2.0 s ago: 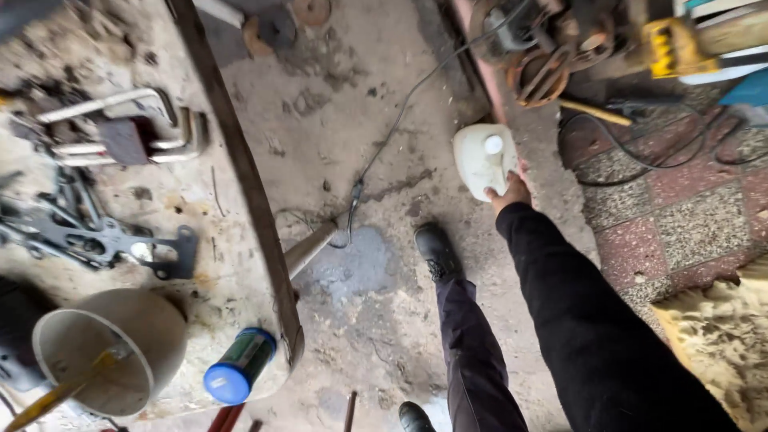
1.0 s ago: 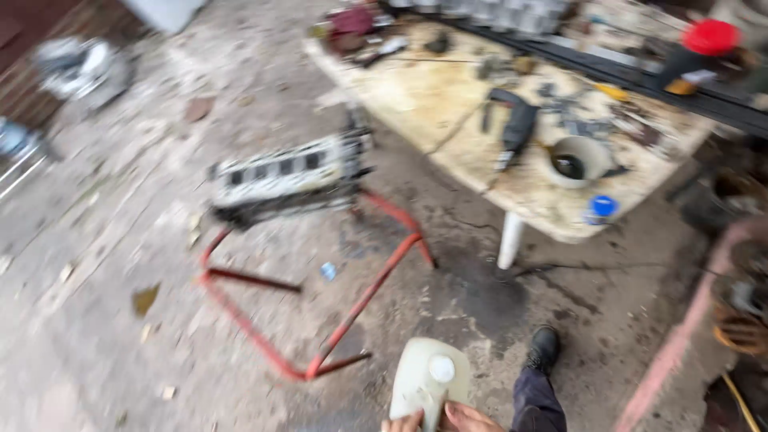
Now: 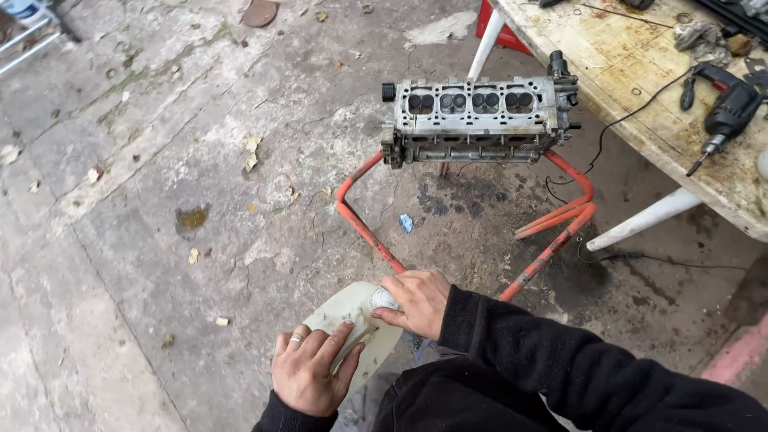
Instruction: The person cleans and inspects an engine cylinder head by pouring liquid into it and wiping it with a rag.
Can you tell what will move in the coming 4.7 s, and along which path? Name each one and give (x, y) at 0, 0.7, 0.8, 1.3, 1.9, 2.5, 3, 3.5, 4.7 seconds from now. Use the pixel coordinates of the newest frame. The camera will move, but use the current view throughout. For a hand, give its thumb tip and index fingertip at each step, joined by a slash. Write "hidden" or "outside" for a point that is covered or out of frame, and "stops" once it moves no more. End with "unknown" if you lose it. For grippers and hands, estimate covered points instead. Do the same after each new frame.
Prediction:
translucent plastic jug: (348, 336) (262, 174) (271, 158) (335, 79) (376, 59) (382, 47) (387, 51) (389, 56) (389, 83)
white screw cap: (385, 299) (326, 191) (342, 188) (384, 122) (409, 92) (415, 93) (421, 87) (421, 93) (411, 159)
left hand: (358, 347)/(349, 323) (274, 193)/(281, 174) (284, 179)/(293, 160) (343, 99)/(351, 85) (378, 73)/(386, 62) (386, 65)/(396, 56) (390, 66)/(399, 57) (393, 68)/(400, 61) (425, 70)/(425, 64)
right hand: (375, 315)/(389, 288) (312, 213)/(334, 182) (325, 196)/(353, 185) (375, 131)/(391, 118) (404, 100)/(413, 87) (405, 95)/(423, 94) (409, 99)/(420, 77) (419, 106)/(422, 82) (400, 158)/(414, 154)

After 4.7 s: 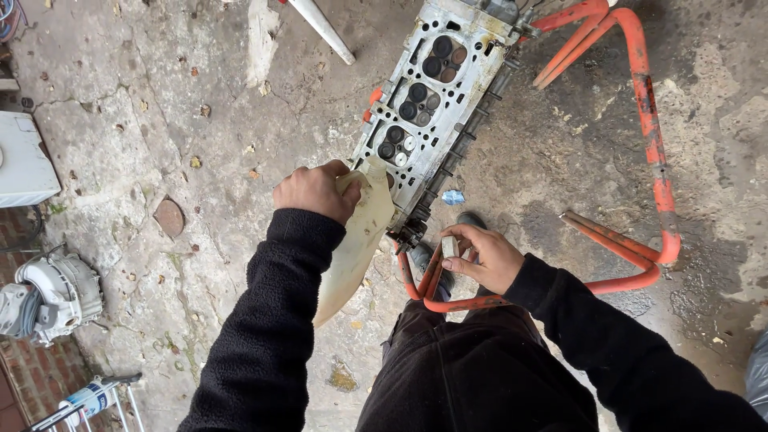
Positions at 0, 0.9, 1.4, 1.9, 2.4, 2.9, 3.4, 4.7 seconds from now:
translucent plastic jug: (352, 240) (361, 232) (362, 230) stops
white screw cap: (450, 247) (474, 250) (478, 249) (483, 248) (487, 248) (490, 251) stops
left hand: (356, 187)/(344, 176) (366, 174)/(354, 169) (370, 173)/(358, 168) (369, 169)/(359, 165) (372, 167)/(361, 163) (374, 165)/(362, 161) stops
right hand: (445, 265)/(443, 235) (468, 265)/(470, 238) (473, 265)/(474, 238) (477, 265)/(479, 238) (481, 265)/(482, 237) (484, 266)/(485, 239) (487, 268)/(489, 242) (488, 271)/(490, 244)

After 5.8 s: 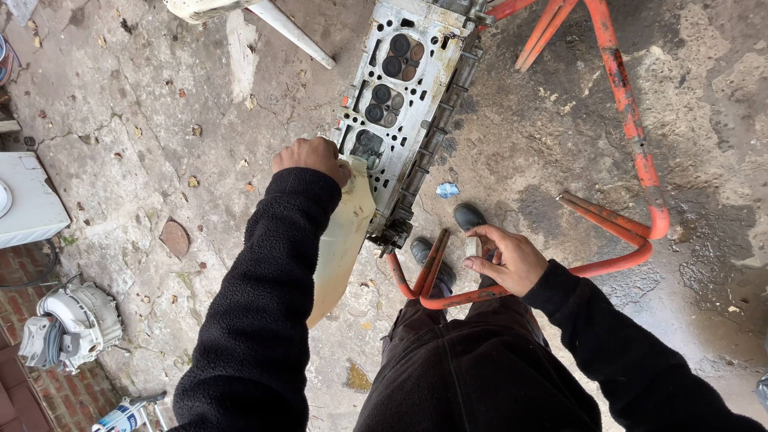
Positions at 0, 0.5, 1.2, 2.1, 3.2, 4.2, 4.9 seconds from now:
translucent plastic jug: (340, 235) (340, 236) (339, 236) (340, 236) (327, 257) (304, 356) (281, 354)
white screw cap: (473, 247) (473, 247) (475, 249) (473, 249) (466, 244) (350, 333) (319, 347)
left hand: (342, 169)/(332, 165) (341, 169)/(330, 166) (340, 169)/(329, 166) (340, 168)/(329, 166) (319, 197)/(306, 192) (314, 379)/(306, 355) (285, 387)/(271, 369)
right hand: (467, 264)/(469, 235) (467, 264)/(469, 236) (468, 265)/(471, 237) (467, 265)/(468, 239) (461, 262)/(460, 232) (368, 342)/(339, 338) (323, 360)/(320, 285)

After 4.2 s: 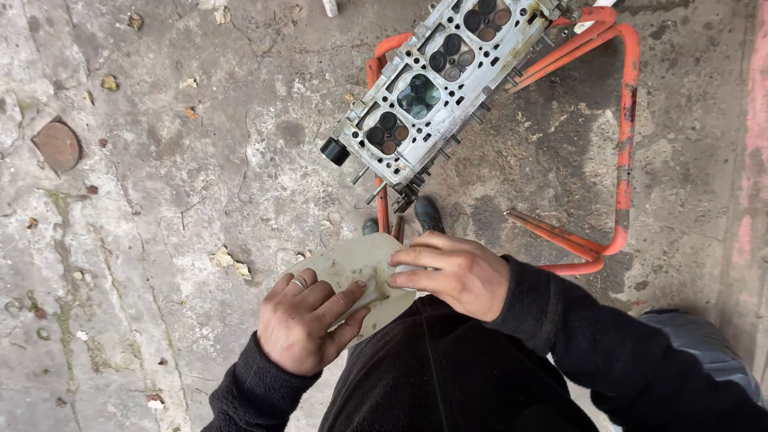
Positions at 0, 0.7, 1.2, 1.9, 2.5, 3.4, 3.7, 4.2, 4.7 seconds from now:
translucent plastic jug: (354, 286) (321, 281) (301, 294) (290, 300) (293, 303) (298, 298) (297, 297) (290, 283) (208, 270)
white screw cap: (406, 271) (370, 280) (344, 296) (335, 299) (336, 302) (340, 298) (339, 295) (327, 281) (246, 269)
left hand: (360, 313)/(360, 285) (316, 319)/(312, 294) (289, 332)/(282, 309) (282, 340)/(273, 315) (284, 344)/(275, 318) (289, 341)/(281, 314) (289, 340)/(279, 314) (278, 323)/(268, 301) (192, 301)/(183, 276)
right hand: (421, 285)/(397, 274) (391, 290)/(396, 212) (397, 166)/(454, 126) (393, 154)/(451, 112) (355, 165)/(396, 106) (390, 142)/(443, 96) (364, 162)/(413, 108) (407, 159)/(459, 112) (360, 162)/(403, 116)

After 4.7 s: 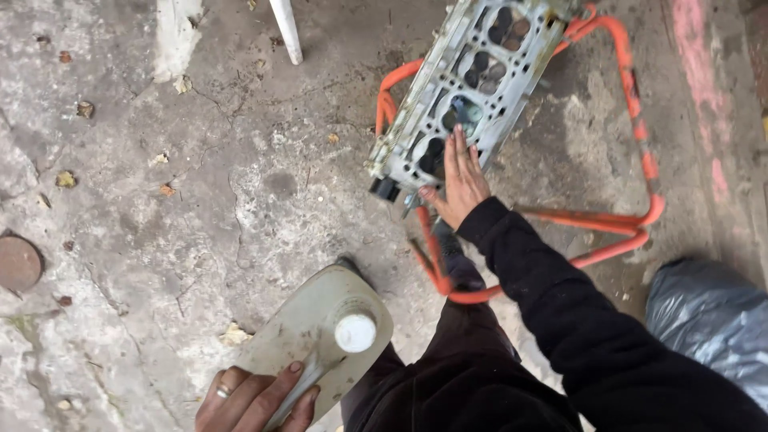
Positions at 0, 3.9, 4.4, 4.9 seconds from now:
translucent plastic jug: (316, 346) hidden hidden (216, 254)
white screw cap: (355, 332) hidden hidden (227, 246)
right hand: (421, 186)/(456, 130) (481, 158)/(496, 111) (474, 156)/(501, 112) (466, 176)/(491, 118)

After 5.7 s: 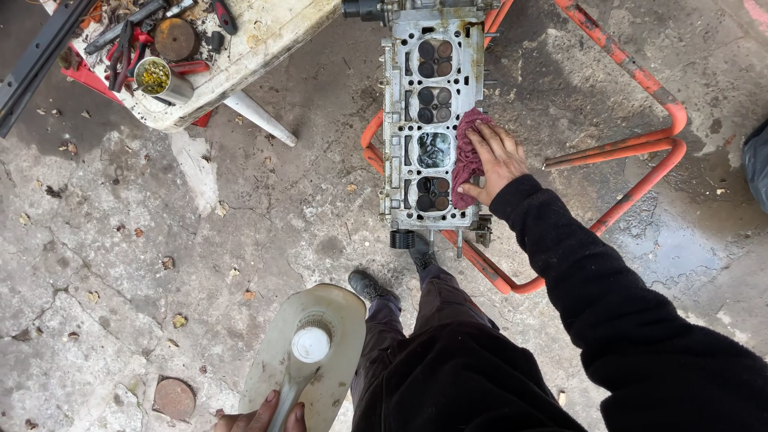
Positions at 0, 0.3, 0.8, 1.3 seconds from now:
translucent plastic jug: (305, 356) (308, 359) (357, 389) outside
white screw cap: (311, 343) (314, 347) (376, 364) outside
left hand: (293, 412)/(268, 396) (297, 415)/(272, 402) (355, 426)/(336, 415) outside
right hand: (462, 191)/(473, 130) (465, 195)/(485, 129) (445, 394)/(436, 353) outside

